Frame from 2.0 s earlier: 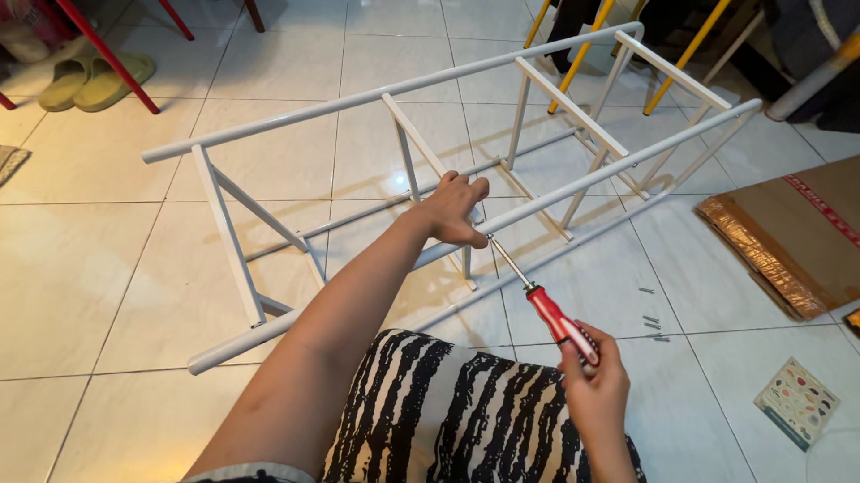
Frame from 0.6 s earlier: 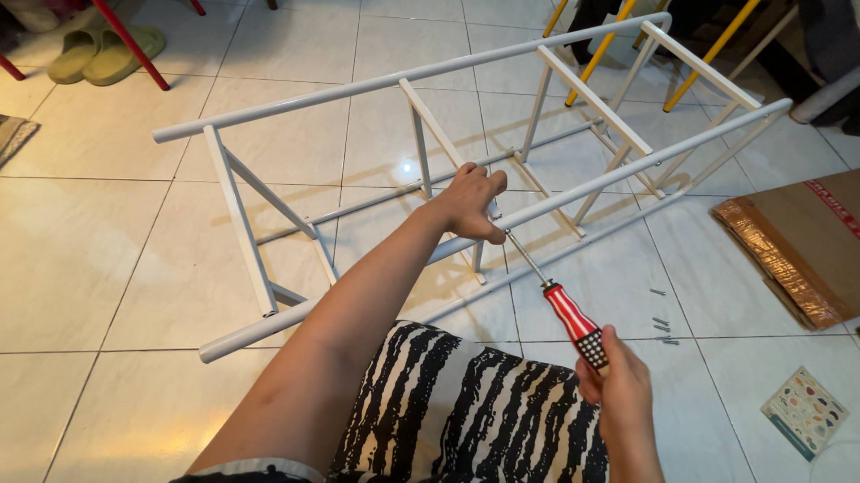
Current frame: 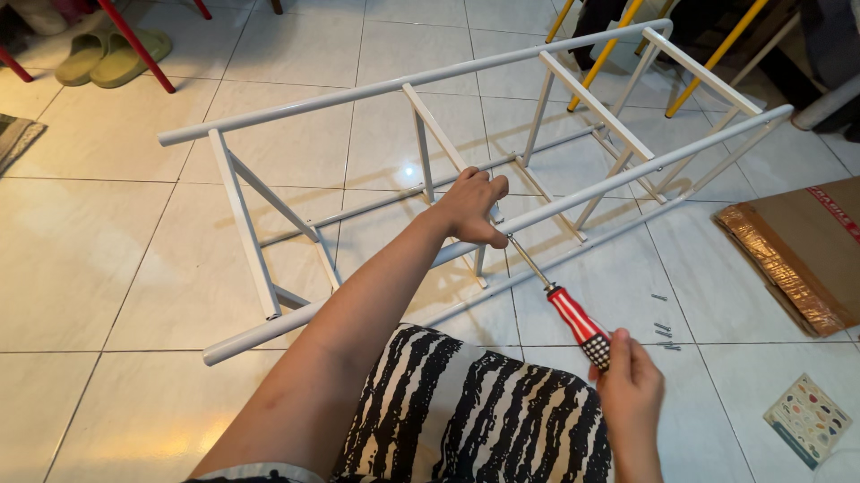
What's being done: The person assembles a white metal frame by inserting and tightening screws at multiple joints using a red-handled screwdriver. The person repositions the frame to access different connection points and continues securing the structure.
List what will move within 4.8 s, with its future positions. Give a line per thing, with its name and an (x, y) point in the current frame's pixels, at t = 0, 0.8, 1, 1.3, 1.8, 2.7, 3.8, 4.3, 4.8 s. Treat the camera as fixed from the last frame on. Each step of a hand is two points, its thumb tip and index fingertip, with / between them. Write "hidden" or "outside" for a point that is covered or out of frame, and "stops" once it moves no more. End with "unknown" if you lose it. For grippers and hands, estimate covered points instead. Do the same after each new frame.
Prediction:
red-handled screwdriver: (560, 299) (558, 297) (552, 298) (556, 295) (560, 295) (566, 298) (579, 294) (584, 292) (573, 297)
left hand: (494, 245)/(497, 201) (494, 241)/(493, 200) (492, 252)/(492, 183) (472, 248)/(483, 189) (478, 246)/(493, 201) (487, 246)/(499, 201) (490, 249)/(501, 206) stops
right hand: (616, 329)/(593, 340) (617, 327)/(588, 349) (597, 334)/(588, 334) (576, 342)/(600, 327) (584, 342)/(609, 322) (619, 316)/(585, 344) (641, 318)/(620, 331) (609, 329)/(635, 317) (591, 332)/(617, 324)

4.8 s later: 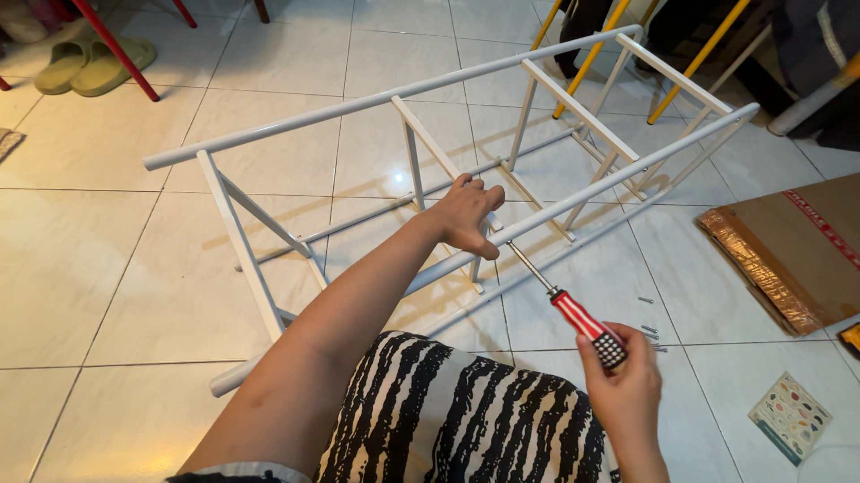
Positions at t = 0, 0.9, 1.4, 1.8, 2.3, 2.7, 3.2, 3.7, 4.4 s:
white metal rack frame: (469, 189) (466, 190) (467, 185) (460, 163) (470, 162) (459, 146) stops
red-handled screwdriver: (564, 303) (551, 304) (597, 317) (634, 341) (658, 353) (672, 328) (680, 314) (693, 332) (494, 234)
small metal screw: (509, 241) (505, 238) hidden hidden hidden (466, 173) stops
small metal screw: (660, 349) (660, 349) (660, 349) (660, 349) (660, 349) (660, 349) (639, 316) hidden hidden
left hand: (486, 255)/(491, 212) (481, 251)/(486, 207) (490, 239)/(495, 217) (468, 209)/(465, 194) (490, 236)/(479, 193) (516, 286)/(519, 258) (513, 297)/(514, 277) (510, 301)/(509, 285) (438, 267)/(436, 253)
right hand: (583, 337)/(608, 329) (590, 322)/(558, 338) (595, 344)/(579, 340) (602, 362)/(604, 356) (629, 368)/(633, 365) (637, 338)/(649, 340) (647, 310)/(658, 325) (661, 331)/(674, 343) (482, 257)/(480, 246)

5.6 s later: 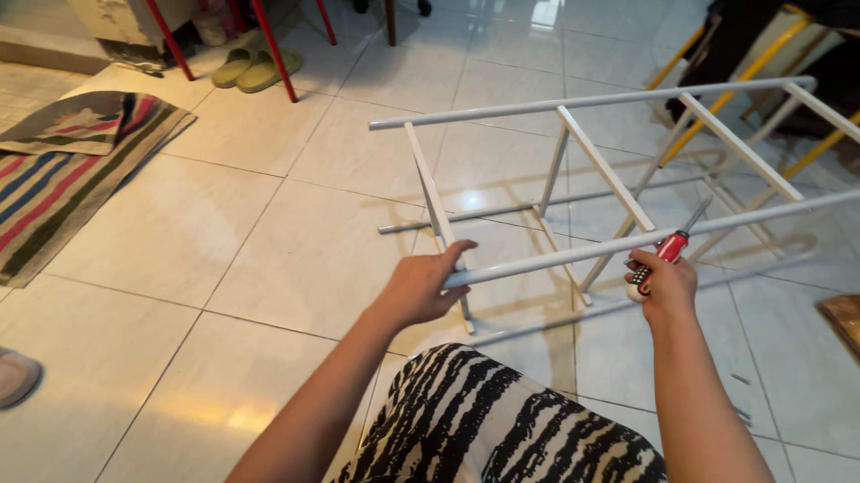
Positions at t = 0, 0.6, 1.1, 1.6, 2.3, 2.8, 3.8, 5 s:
white metal rack frame: (615, 201) (658, 202) (656, 204) (654, 203) (647, 200) (649, 204) (655, 206) (653, 211)
red-handled screwdriver: (673, 244) (665, 298) (633, 321) (628, 323) (612, 303) (619, 312) (616, 316) (627, 329)
small metal screw: hidden (598, 294) (565, 306) (560, 306) hidden hidden (575, 326) hidden
left hand: (465, 292)/(473, 245) (551, 308)/(552, 276) (534, 293)/(534, 282) (534, 293)/(540, 280) (534, 297)/(544, 286) (534, 303)/(549, 290) (547, 294)/(554, 313) (544, 295)/(562, 308)
right hand: (636, 252)/(648, 247) (613, 305)/(619, 304) (576, 316)/(587, 320) (569, 313)/(580, 318) (561, 310)/(575, 304) (565, 314)/(588, 314) (591, 323)/(578, 305) (587, 333)/(584, 313)

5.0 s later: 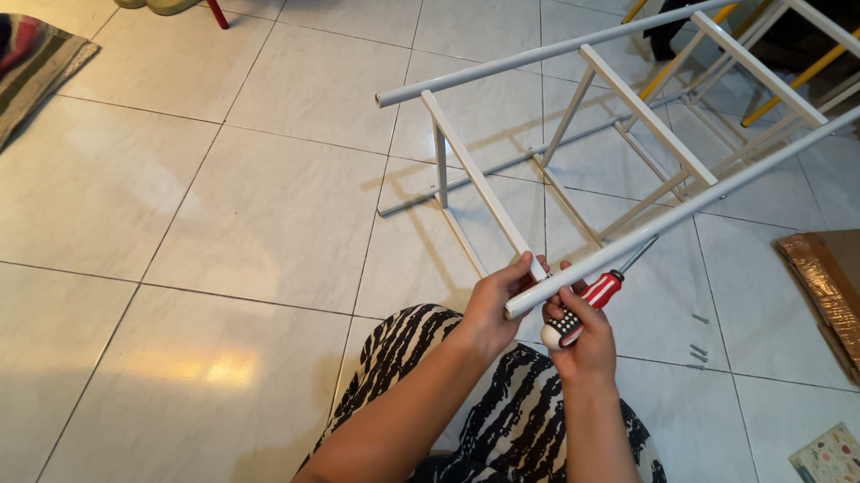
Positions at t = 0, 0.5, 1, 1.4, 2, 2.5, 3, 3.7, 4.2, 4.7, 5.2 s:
red-handled screwdriver: (607, 284) (610, 280) (614, 278) (609, 273) (592, 278) (574, 281) (583, 277) (585, 295) (598, 276) (590, 285) (598, 272)
left hand: (523, 251)/(542, 265) (534, 270)/(537, 275) (531, 275)/(538, 277) (527, 278)/(535, 283) (524, 274)/(531, 279) (523, 272)/(530, 277) stops
right hand: (567, 290)/(563, 268) (565, 291)/(564, 269) (567, 289)/(565, 286) (560, 291)/(562, 292) (565, 284)/(552, 292) (553, 292)/(567, 289) (559, 280)/(543, 291) (561, 287)/(570, 293) (563, 282)/(556, 287) (561, 285)/(570, 289) (562, 281)/(559, 288)

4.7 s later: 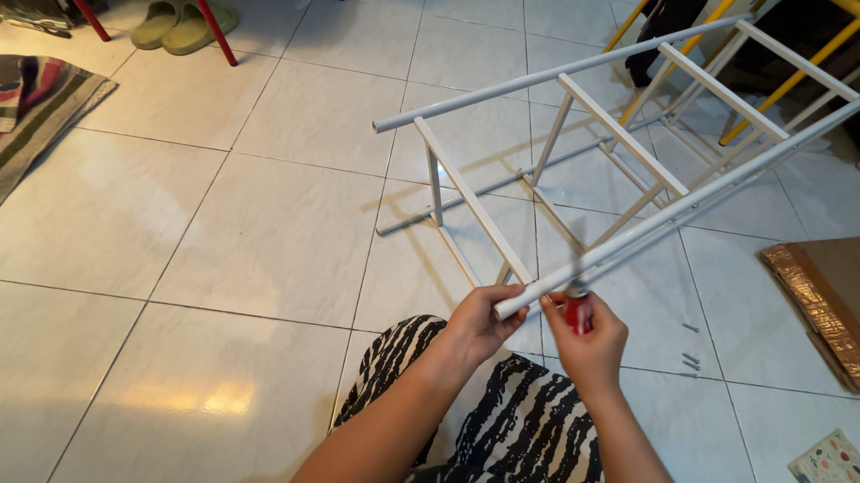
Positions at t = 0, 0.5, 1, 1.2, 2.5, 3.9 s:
red-handled screwdriver: (576, 297) (583, 285) (576, 288) (577, 286) (582, 283) (596, 302)
left hand: (516, 289)/(520, 290) (514, 286)/(520, 286) (514, 285)/(518, 289) (513, 286)/(519, 288) (526, 287)/(529, 292) (520, 270)/(526, 277)

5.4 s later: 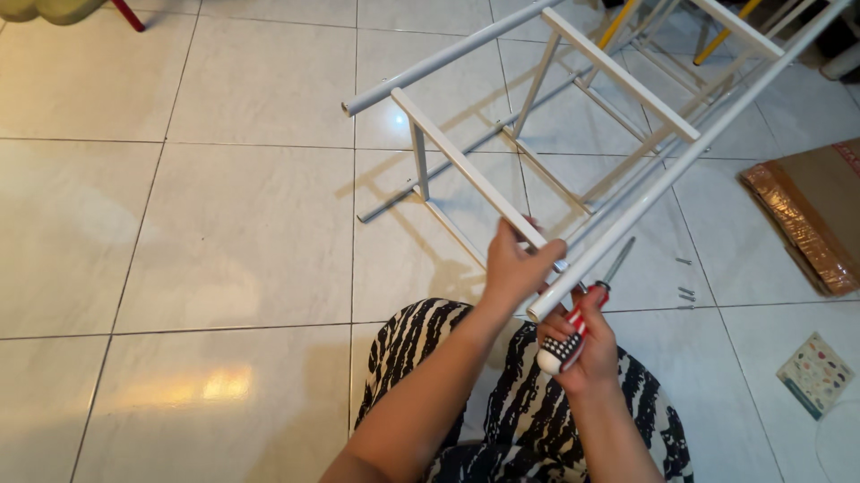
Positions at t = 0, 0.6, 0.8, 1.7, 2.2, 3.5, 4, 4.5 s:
red-handled screwdriver: (593, 299) (597, 301) (595, 302) (617, 309) (609, 309) (613, 300) (623, 304) (610, 299)
left hand: (556, 242)/(519, 223) (555, 251)/(553, 264) (552, 252)/(551, 267) (553, 259)/(557, 269) (554, 271)/(558, 272) (554, 261)/(551, 240) (557, 264)/(551, 243) (557, 277)/(508, 232)
right hand: (599, 289)/(565, 275) (611, 287)/(570, 274) (612, 287)/(569, 273) (611, 293)/(575, 290) (610, 294)/(570, 286) (598, 282)/(569, 283) (591, 285)/(578, 288) (574, 284)/(568, 294)

